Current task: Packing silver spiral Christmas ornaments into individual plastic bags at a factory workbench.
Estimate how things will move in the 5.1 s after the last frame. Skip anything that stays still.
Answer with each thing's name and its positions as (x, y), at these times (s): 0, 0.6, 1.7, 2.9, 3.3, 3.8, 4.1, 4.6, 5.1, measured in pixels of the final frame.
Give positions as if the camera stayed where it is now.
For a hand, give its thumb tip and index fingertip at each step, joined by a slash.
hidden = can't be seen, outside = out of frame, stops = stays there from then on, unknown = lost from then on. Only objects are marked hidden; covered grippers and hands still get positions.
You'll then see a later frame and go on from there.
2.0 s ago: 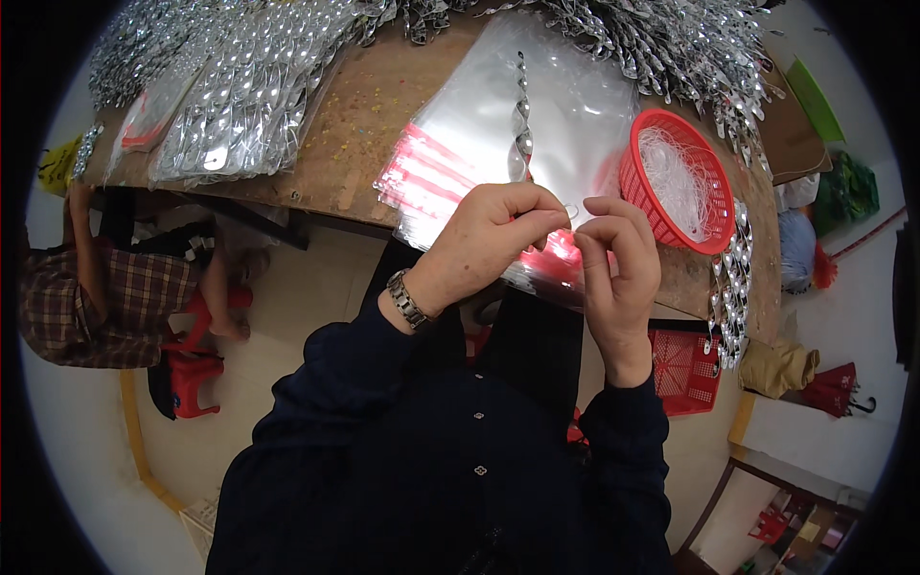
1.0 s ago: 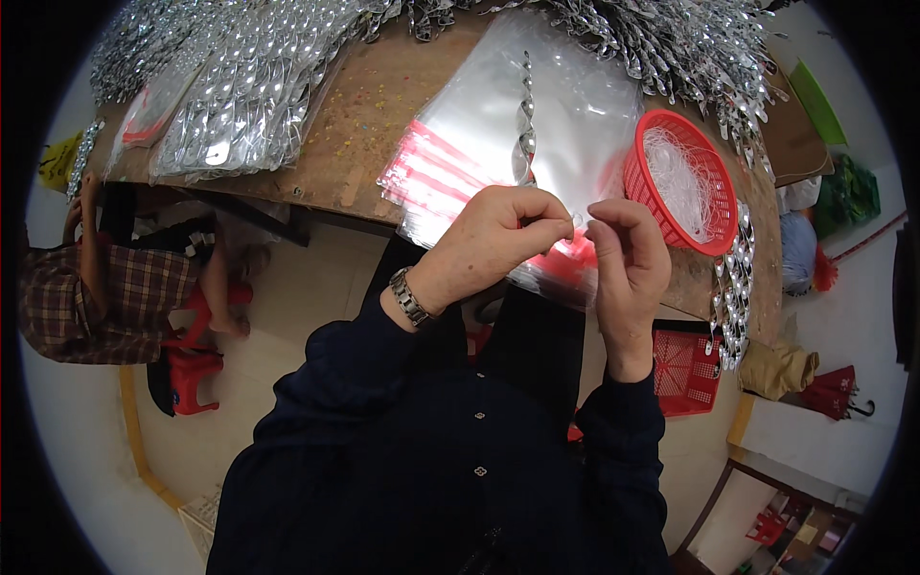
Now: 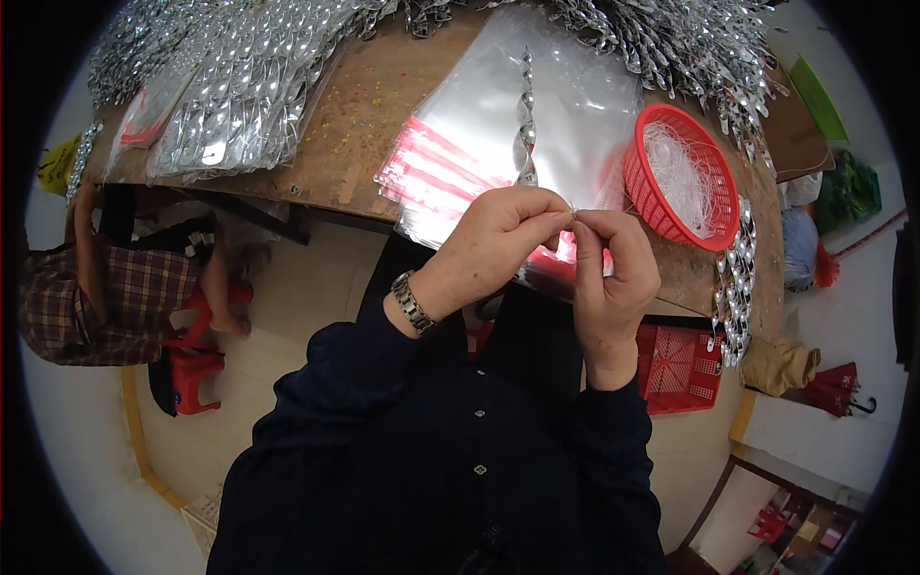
silver spiral ornament: (526, 137) (526, 137) (526, 137) (526, 137) (526, 137) (526, 137) (526, 137) (526, 137) (567, 153)
thin clear string: (572, 216) (576, 216) (586, 225) (607, 242) (608, 225) (594, 231) (588, 234) (585, 227) (580, 287)
left hand: (563, 221)/(570, 225) (566, 220)/(567, 220) (568, 231)/(566, 234) (595, 242)/(590, 232) (571, 225)/(570, 228) (573, 229)/(571, 233) (571, 235)/(571, 239) (549, 219)/(547, 224) (541, 283)/(548, 285)
right hand: (584, 225)/(586, 219) (588, 224)/(592, 222) (619, 215)/(609, 208) (647, 215)/(644, 200) (666, 216)/(671, 197) (624, 229)/(620, 209) (608, 238)/(608, 235) (629, 240)/(628, 238) (557, 199)/(544, 163)

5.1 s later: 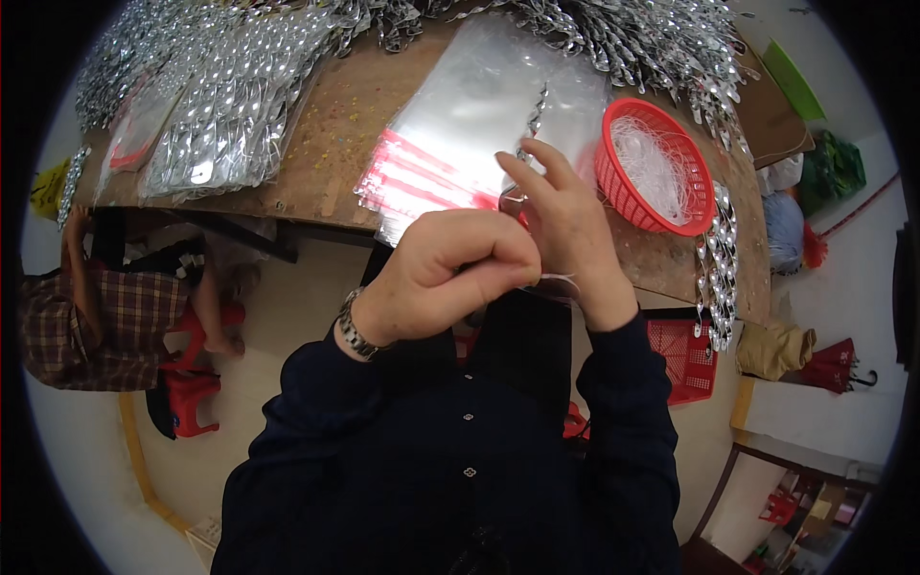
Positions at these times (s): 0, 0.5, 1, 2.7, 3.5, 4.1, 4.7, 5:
silver spiral ornament: (526, 151) (548, 157) (805, 201) hidden hidden hidden hidden hidden
silver spiral ornament: hidden hidden hidden hidden hidden (379, 75) (492, 121) (427, 149)
thin clear string: (549, 277) (467, 389) (748, 117) hidden hidden hidden hidden hidden
left hand: (511, 277)/(518, 278) (437, 364)/(453, 363) (482, 276)/(509, 278) (407, 43)/(405, 34) (372, 56)/(367, 60) (375, 129)/(373, 138) (457, 287)/(458, 288) (431, 211)/(444, 171)
right hand: (527, 199)/(511, 164) (563, 138)/(545, 117) (797, 231)/(803, 217) (598, 267)/(596, 255) (533, 286)/(530, 276) (519, 239)/(514, 212) (481, 213)/(475, 203) (483, 299)/(483, 281)

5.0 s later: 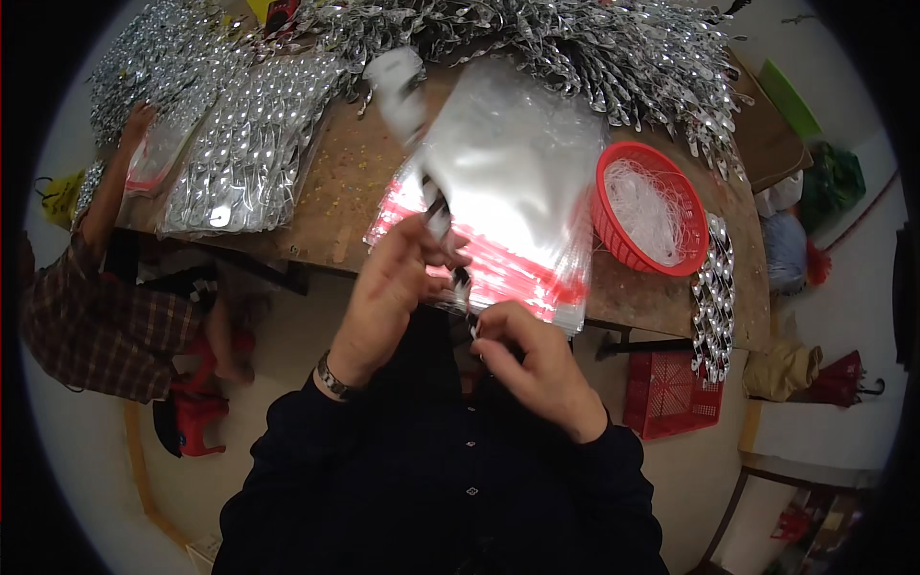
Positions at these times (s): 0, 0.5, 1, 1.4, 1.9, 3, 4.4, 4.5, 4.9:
silver spiral ornament: (434, 204) (468, 264) (484, 267) (483, 270) (486, 271) (487, 268) (526, 283) (530, 285) (522, 274)
thin clear string: hidden hidden hidden hidden (642, 171) (653, 175) (586, 268) (583, 270) (567, 277)
left hand: (438, 265)/(450, 225) (476, 231)/(499, 221) (506, 263)/(516, 251) (506, 264)/(513, 257) (508, 265)/(515, 257) (513, 260)/(519, 253) (562, 274)/(570, 267) (565, 273)/(573, 266) (554, 262)/(556, 263)
right hand: (485, 343)/(485, 327) (585, 312)/(584, 300) (647, 179)/(641, 168) (633, 170)/(633, 167) (657, 176)/(661, 174) (672, 180)/(671, 171) (600, 297)/(594, 289) (594, 302)/(589, 294) unknown

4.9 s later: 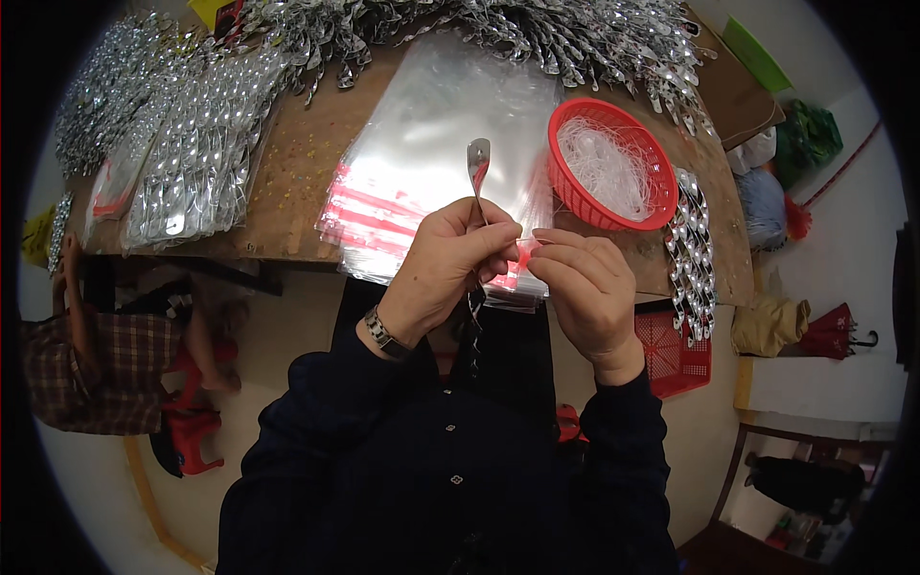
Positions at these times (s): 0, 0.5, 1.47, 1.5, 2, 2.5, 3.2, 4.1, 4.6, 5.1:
silver spiral ornament: (476, 241) (485, 239) (502, 283) (502, 283) (484, 282) (488, 296) (473, 292) (478, 296) (486, 300) (496, 305)
thin clear string: (525, 240) (548, 251) (538, 295) (539, 295) (549, 296) (564, 306) (532, 267) stops
left hand: (509, 225)/(511, 226) (517, 238)/(515, 239) (525, 276)/(527, 277) (525, 276)/(527, 277) (518, 280)/(517, 279) (521, 272)/(530, 265) (495, 258)/(521, 248) (505, 272)/(523, 258) (515, 280)/(527, 262) (525, 301)/(531, 282)

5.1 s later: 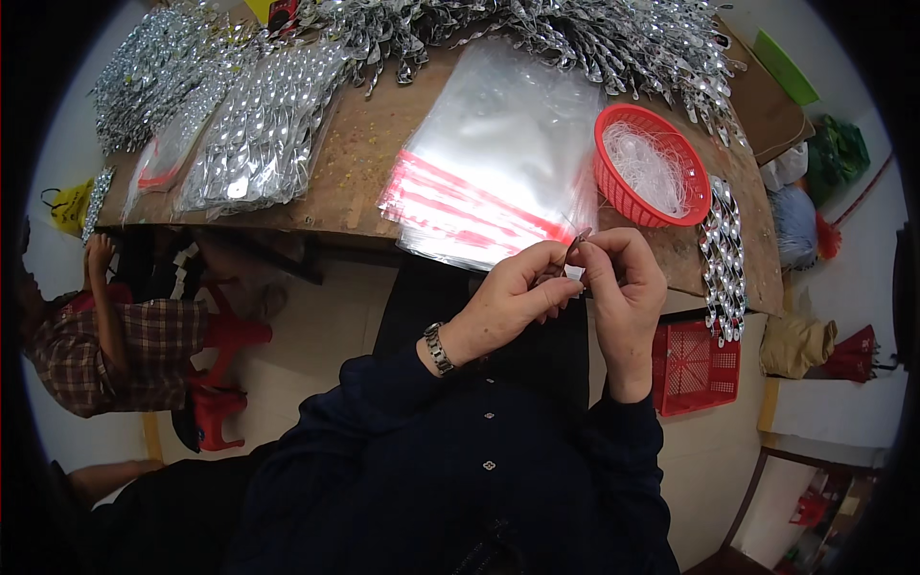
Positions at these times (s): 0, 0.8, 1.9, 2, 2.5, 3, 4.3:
silver spiral ornament: (546, 285) (542, 296) (520, 312) (522, 312) (523, 313) (559, 315) (550, 160)
thin clear string: (579, 244) (582, 261) (552, 259) (555, 260) (557, 262) (605, 291) (544, 228)
left hand: (573, 281)/(578, 267) (562, 283)/(579, 263) (503, 232)/(524, 231) (513, 245)/(534, 236) (537, 255)/(543, 266) (584, 289)/(585, 294) (533, 225)/(531, 224)
right hand: (592, 246)/(590, 246) (592, 262)/(589, 260) (567, 262)/(564, 260) (569, 264)/(565, 263) (572, 271)/(568, 266) (616, 301)/(616, 291) (563, 238)/(556, 224)

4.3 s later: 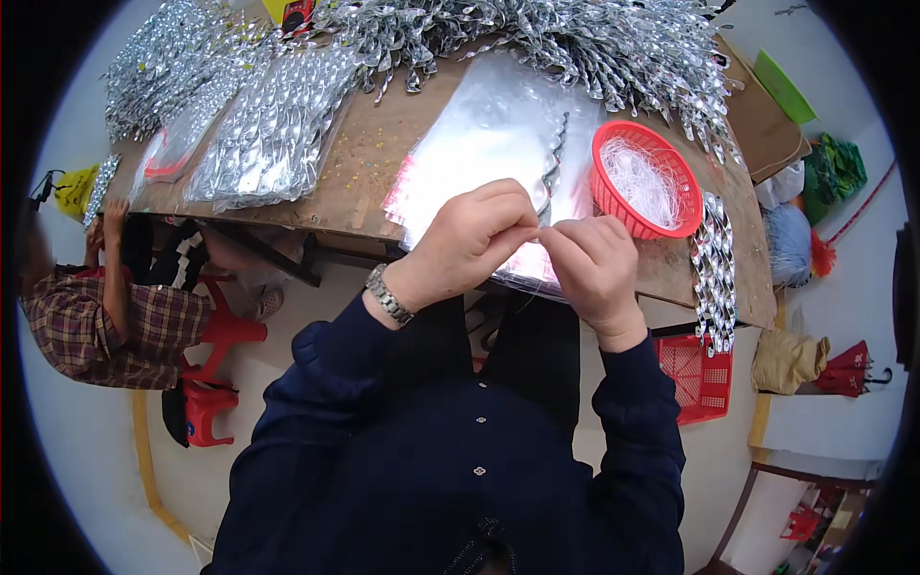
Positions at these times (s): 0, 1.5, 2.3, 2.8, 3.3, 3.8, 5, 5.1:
thin clear string: (539, 234) (526, 227) (522, 235) (527, 217) (528, 218) (540, 232) stops
left hand: (529, 231)/(527, 229) (472, 165)/(479, 170) (482, 171)/(487, 178) (503, 188)/(510, 186) (515, 204)/(523, 193) (531, 235)/(536, 229) (527, 218)/(533, 219) (527, 219)/(535, 219)
right hand: (557, 244)/(551, 231) (576, 258)/(563, 243) (565, 255)/(562, 255) (550, 233)/(548, 227) (537, 229)/(533, 210) (551, 224)/(547, 222) (552, 231)/(546, 233) (551, 232)/(544, 235)

